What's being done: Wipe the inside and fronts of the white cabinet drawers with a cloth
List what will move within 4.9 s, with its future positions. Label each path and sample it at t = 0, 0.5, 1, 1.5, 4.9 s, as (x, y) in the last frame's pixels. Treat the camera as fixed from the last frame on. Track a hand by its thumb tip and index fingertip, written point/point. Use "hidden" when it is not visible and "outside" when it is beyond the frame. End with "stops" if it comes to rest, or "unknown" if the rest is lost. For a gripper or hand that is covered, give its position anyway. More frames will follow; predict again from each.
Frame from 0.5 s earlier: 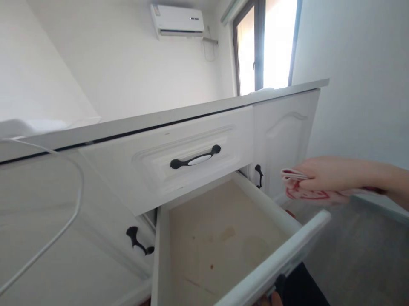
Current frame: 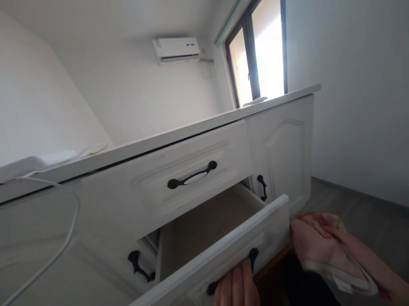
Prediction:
pink cloth with red pattern: (293, 198) (275, 197) (166, 238) (168, 255) (231, 229)
white drawer with black handle, stained: (219, 252) (204, 242) (217, 222) (205, 222) (209, 224)
left hand: (241, 278)/(246, 263) (232, 253)/(231, 235) (236, 246)/(223, 233) (221, 235)/(219, 221) unknown

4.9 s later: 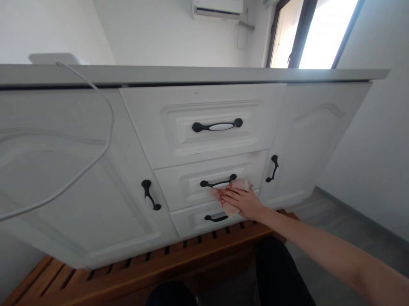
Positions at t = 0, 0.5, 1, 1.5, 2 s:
pink cloth with red pattern: (231, 196) (255, 167) (255, 201) (267, 279) (183, 216)
right hand: (234, 204)/(220, 197) (253, 177)/(247, 171) (258, 211)/(250, 202) (270, 259)/(262, 251) (189, 232)/(174, 229)

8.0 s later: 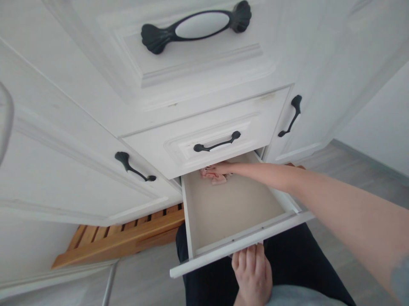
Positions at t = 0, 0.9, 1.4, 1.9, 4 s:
pink cloth with red pattern: hidden hidden (246, 220) (235, 163) (260, 214)
white drawer with black handle: (236, 217) (235, 216) (228, 212) (234, 215) (231, 211)

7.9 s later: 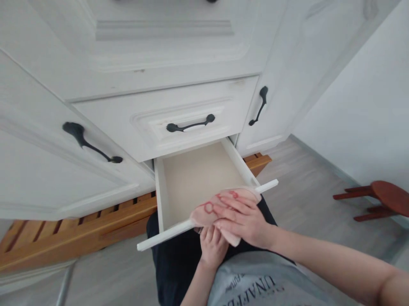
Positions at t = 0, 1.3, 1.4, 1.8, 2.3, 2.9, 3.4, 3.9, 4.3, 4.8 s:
pink cloth with red pattern: hidden (199, 154) (187, 159) (157, 172) (198, 157) (195, 160) (188, 168) (181, 175) (176, 166) (228, 147)

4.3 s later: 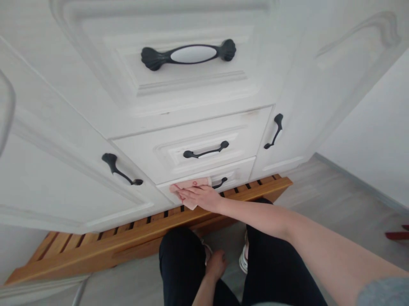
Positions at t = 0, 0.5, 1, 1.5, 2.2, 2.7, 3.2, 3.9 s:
pink cloth with red pattern: (191, 190) (243, 171) (236, 186) (191, 205) (229, 188) (281, 189) (282, 237) (270, 281)
left hand: (228, 262)/(226, 259) (228, 262)/(226, 260) (227, 263)/(227, 261) (230, 260)/(227, 259) (229, 262)/(227, 259) (230, 266)/(226, 264) (248, 243)/(248, 234) (258, 271)/(250, 249)
right hand: (195, 200)/(178, 196) (238, 179)/(234, 170) (235, 192)/(230, 185) (192, 210)/(182, 212) (228, 195)/(218, 202) (286, 190)/(280, 185) (286, 227)/(269, 227) (282, 247)/(254, 252)

